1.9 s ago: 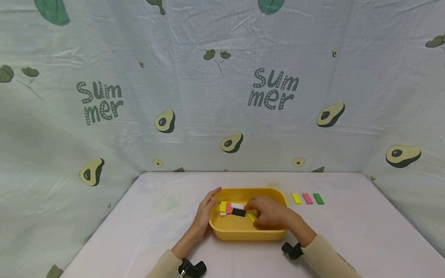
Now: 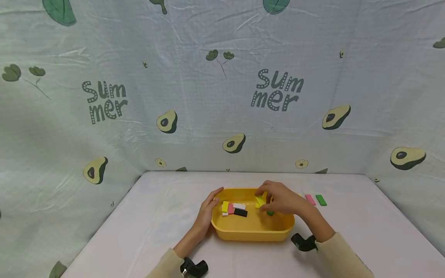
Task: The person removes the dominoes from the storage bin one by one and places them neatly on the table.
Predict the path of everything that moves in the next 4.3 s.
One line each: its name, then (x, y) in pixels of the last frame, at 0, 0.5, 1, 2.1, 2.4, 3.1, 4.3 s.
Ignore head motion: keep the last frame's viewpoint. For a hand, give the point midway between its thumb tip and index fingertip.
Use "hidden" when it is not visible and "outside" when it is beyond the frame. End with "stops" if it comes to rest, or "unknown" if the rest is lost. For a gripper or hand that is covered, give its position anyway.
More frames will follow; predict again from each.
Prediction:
yellow domino: (260, 201) (271, 193) (281, 188) (306, 183) (315, 184) (332, 191) (332, 202)
right hand: (254, 203) (264, 195) (275, 192) (300, 185) (308, 186) (326, 192) (327, 202)

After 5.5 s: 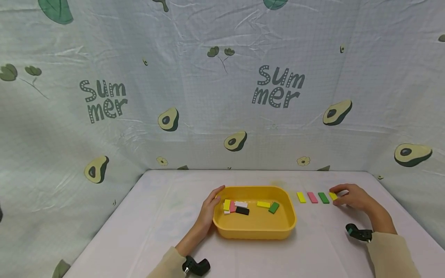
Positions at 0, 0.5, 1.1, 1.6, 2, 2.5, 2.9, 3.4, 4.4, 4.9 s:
black domino: (242, 210) (242, 210) (242, 210) (242, 210) (242, 210) (242, 210) (241, 212) (244, 213) (245, 219) (246, 218)
right hand: (329, 197) (329, 196) (323, 185) (301, 178) (276, 181) (250, 195) (239, 213) (241, 217) stops

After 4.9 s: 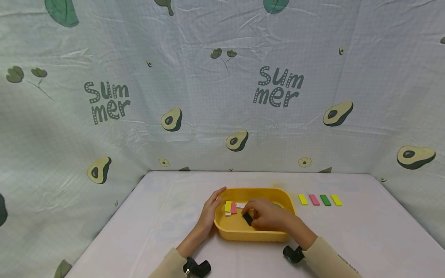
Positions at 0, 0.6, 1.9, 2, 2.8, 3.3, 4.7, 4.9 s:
black domino: (248, 219) (249, 219) (253, 209) (255, 205) (270, 189) (291, 178) (346, 187) (346, 190)
right hand: (243, 220) (242, 222) (247, 212) (250, 208) (263, 192) (285, 182) (343, 189) (341, 191)

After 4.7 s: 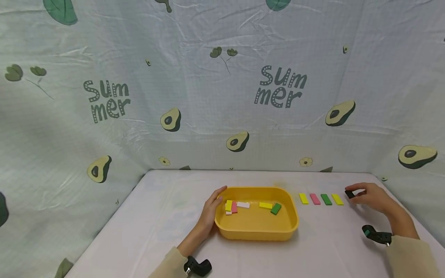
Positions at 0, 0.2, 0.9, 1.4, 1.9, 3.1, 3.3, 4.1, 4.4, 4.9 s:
right hand: (346, 195) (345, 197) (343, 198) (345, 195) (333, 183) (262, 186) (251, 191) (241, 203) (241, 207) (241, 211)

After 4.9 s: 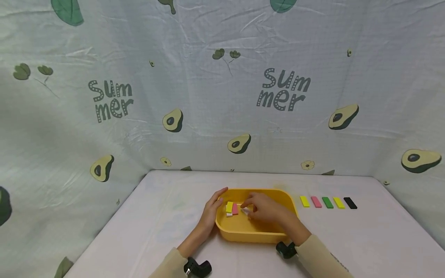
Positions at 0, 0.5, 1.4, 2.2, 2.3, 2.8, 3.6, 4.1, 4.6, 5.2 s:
white domino: (246, 211) (248, 217) (250, 217) (254, 210) (255, 208) (262, 200) (287, 190) (295, 193) (312, 204) (314, 218)
right hand: (242, 213) (241, 218) (242, 220) (248, 213) (249, 212) (256, 205) (279, 193) (288, 196) (306, 206) (308, 218)

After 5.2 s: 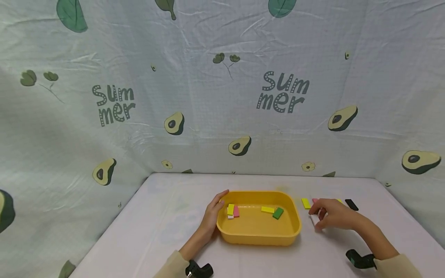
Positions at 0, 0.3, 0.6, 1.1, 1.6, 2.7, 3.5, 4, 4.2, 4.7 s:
right hand: (309, 220) (307, 222) (306, 223) (306, 223) (306, 222) (308, 222) (309, 217) (295, 207) (284, 203) (259, 205)

